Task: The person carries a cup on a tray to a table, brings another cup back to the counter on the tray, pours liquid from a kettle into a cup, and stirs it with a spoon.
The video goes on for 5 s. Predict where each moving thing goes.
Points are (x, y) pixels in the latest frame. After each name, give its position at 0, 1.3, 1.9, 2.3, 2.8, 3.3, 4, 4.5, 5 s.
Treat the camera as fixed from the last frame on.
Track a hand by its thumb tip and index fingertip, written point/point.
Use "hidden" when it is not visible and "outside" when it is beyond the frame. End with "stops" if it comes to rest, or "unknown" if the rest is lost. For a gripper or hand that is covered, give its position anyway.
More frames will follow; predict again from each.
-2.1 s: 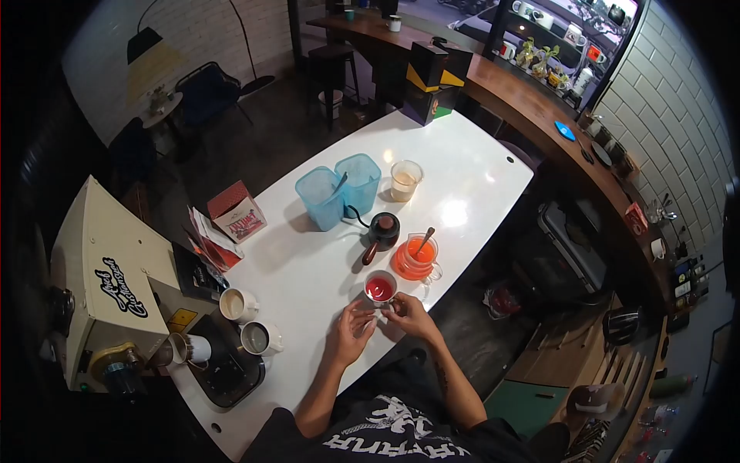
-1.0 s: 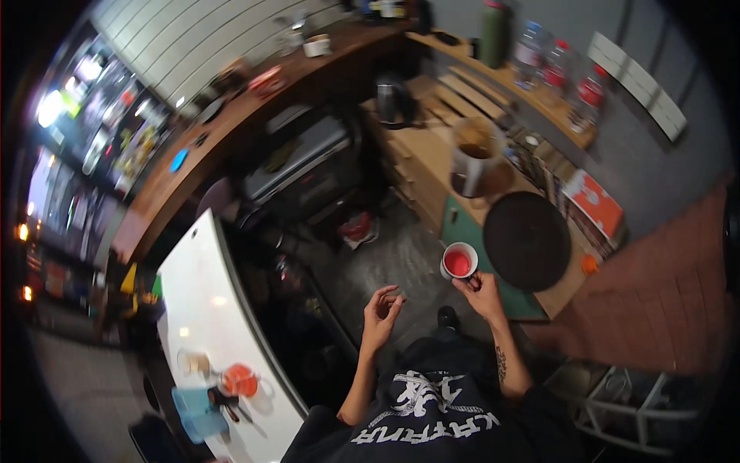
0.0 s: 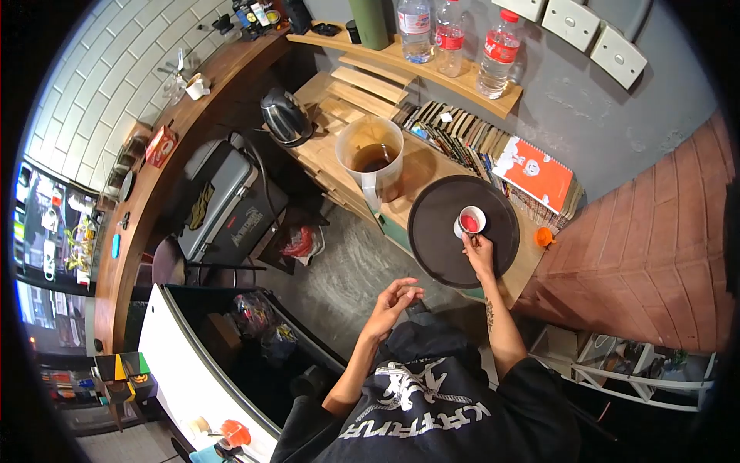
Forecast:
left hand: (413, 292)/(416, 281) outside outside outside outside outside outside outside (327, 403)/(335, 398)
right hand: (462, 234)/(468, 245) outside outside outside outside outside outside (296, 461)/(293, 454) (427, 323)/(426, 325)

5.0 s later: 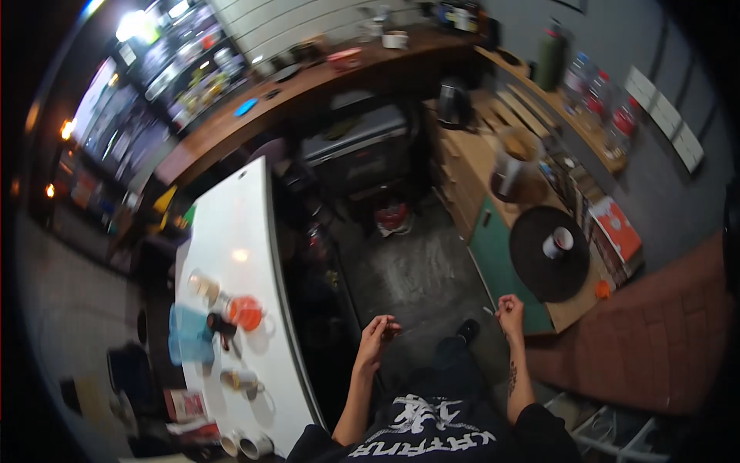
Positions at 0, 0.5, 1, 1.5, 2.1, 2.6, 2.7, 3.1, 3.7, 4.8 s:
white mug with gold handle and red drink: (558, 242) (558, 242) (558, 242) (544, 253) (546, 294) (525, 416) (514, 443) outside outside outside
round dark serving tray: (549, 253) (549, 253) (550, 252) (537, 257) (540, 301) (514, 418) (501, 443) outside outside outside
left hand: (384, 319)/(393, 319) (503, 241)/(503, 238) (520, 226)/(527, 210) (526, 216)/(524, 214) (549, 252)/(546, 252) (559, 381)/(561, 378) (548, 412)/(553, 407) outside outside outside
right hand: (498, 302)/(496, 303) (565, 301)/(573, 298) (566, 300)/(562, 305) (543, 310)/(531, 313) (524, 363)/(511, 359) (465, 445)/(461, 443) outside/(451, 462) outside outside outside

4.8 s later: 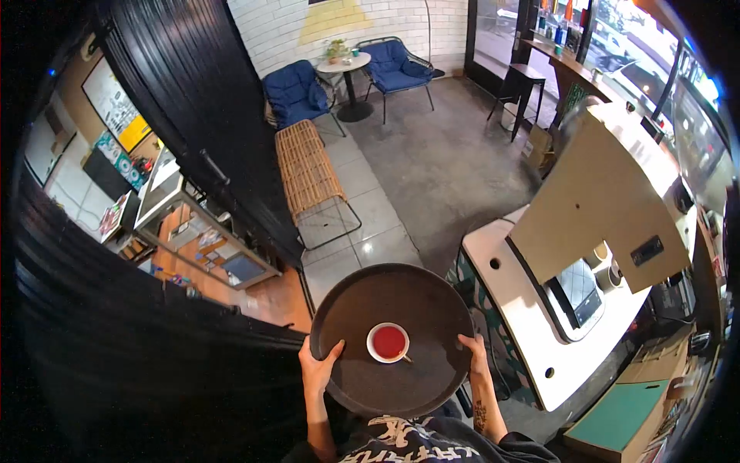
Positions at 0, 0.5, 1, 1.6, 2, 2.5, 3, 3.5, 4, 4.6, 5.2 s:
white mug with gold handle and red drink: (387, 343) (359, 244) (372, 159) (397, 99) (396, 77) (389, 63) (382, 58) (361, 49) (342, 53) (325, 59) (326, 61)
round dark serving tray: (392, 339) (360, 240) (374, 154) (398, 95) (395, 73) (390, 59) (381, 54) (359, 45) (344, 48) (330, 56) (328, 57)
left hand: (342, 342)/(328, 332) (318, 230)/(308, 226) (342, 142)/(335, 143) (376, 84)/(371, 85) (373, 65)/(370, 68) (364, 57)/(364, 66) (357, 54)/(361, 63) (339, 47)/(344, 53) (325, 53)/(330, 61) (317, 50)/(317, 59) (316, 51)/(318, 61)
right hand: (460, 336)/(457, 334) (425, 255)/(420, 252) (421, 170)/(419, 174) (434, 107)/(431, 112) (430, 79)/(425, 82) (413, 55)/(415, 61) (401, 47)/(403, 53) (379, 38)/(376, 43) (362, 39)/(358, 44) (350, 57)/(351, 58) (349, 65)/(349, 61)

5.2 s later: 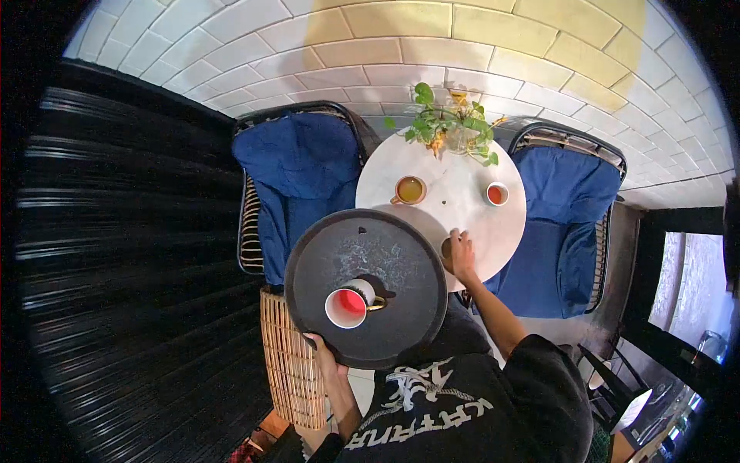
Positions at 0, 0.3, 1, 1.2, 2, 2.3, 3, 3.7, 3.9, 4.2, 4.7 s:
white mug with gold handle and red drink: (350, 303) (360, 293) (383, 287) (385, 288) (446, 242) stops
round dark serving tray: (365, 288) (374, 282) (393, 279) (383, 284) (354, 303) (356, 294) (356, 286) (434, 292) (465, 327) (485, 369) (518, 417)
white cup with brownish drink: (450, 249) (487, 238) (490, 237) (490, 237) (490, 237) (490, 237) (489, 235) (529, 316) (502, 352) (498, 399) (527, 445)
left hand: (306, 329)/(318, 323) (311, 315)/(321, 313) (331, 305)/(338, 306) (323, 314)/(335, 317) (307, 338)/(313, 344) (307, 333)/(311, 335) (304, 323)/(313, 320) (360, 301)/(363, 293) (404, 316)/(405, 310) (443, 341)/(440, 339) (516, 392)/(505, 381)
right hand: (441, 257)/(455, 232) (475, 247)/(490, 222) (387, 314)/(379, 264) (390, 306)/(387, 267) (437, 252)/(453, 230) (432, 258)/(448, 231) (473, 239)/(498, 215) (511, 322)/(546, 295) (485, 355)/(520, 332) (477, 394)/(519, 385) (507, 452)/(506, 446)

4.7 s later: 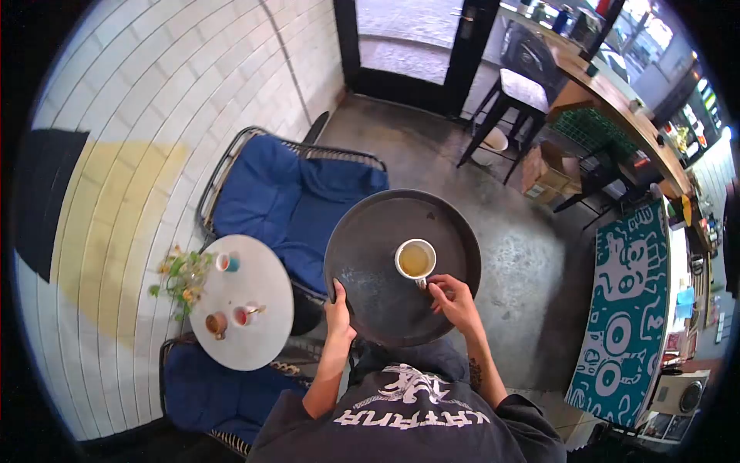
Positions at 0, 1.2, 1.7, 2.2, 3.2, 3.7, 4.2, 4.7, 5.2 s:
round dark serving tray: (402, 267) (480, 154) (478, 169) (497, 180) (498, 184) (501, 161) (556, 189) (612, 266) (629, 351)
white cup with brownish drink: (415, 259) (547, 127) (509, 134) (509, 134) (510, 134) (530, 138) (578, 171) (639, 256) (634, 350)
left hand: (335, 280)/(346, 285) (449, 138)/(441, 156) (455, 161)/(451, 184) (478, 178)/(480, 201) (477, 182)/(477, 202) (476, 146)/(469, 163) (540, 149)/(524, 158) (614, 220)/(602, 231) (644, 313)/(631, 318)
right hand: (431, 284)/(429, 284) (550, 138)/(546, 145) (512, 142)/(510, 144) (505, 145)/(504, 145) (513, 136)/(511, 137) (536, 147)/(533, 153) (575, 183)/(571, 186) (634, 273)/(629, 276) (623, 393)/(618, 391)

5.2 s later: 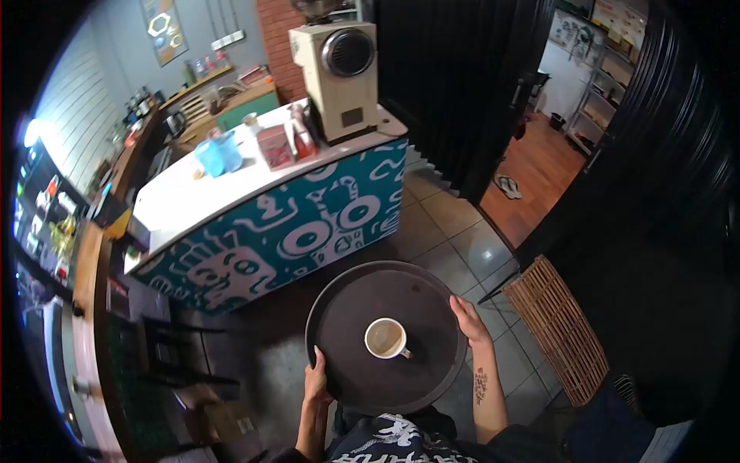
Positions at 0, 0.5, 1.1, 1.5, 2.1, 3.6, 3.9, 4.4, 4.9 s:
round dark serving tray: (386, 338) (437, 227) (480, 148) (476, 121) (434, 88) (314, 70) (284, 81) (254, 96) (248, 99)
white cup with brownish drink: (385, 338) (439, 230) (483, 150) (478, 122) (436, 88) (314, 69) (282, 81) (252, 96) (247, 98)
left hand: (313, 347)/(329, 350) (385, 205)/(387, 221) (446, 131)/(444, 143) (440, 115)/(441, 126) (408, 88)/(411, 96) (305, 74)/(309, 78) (275, 81)/(280, 86) (241, 103)/(247, 106) (232, 109)/(239, 115)
right hand: (451, 299)/(443, 298) (496, 231)/(495, 241) (516, 152)/(513, 159) (508, 115)/(505, 122) (456, 79)/(460, 87) (318, 62)/(317, 66) (286, 76)/(285, 79) (261, 87)/(261, 88) (260, 87)/(260, 84)

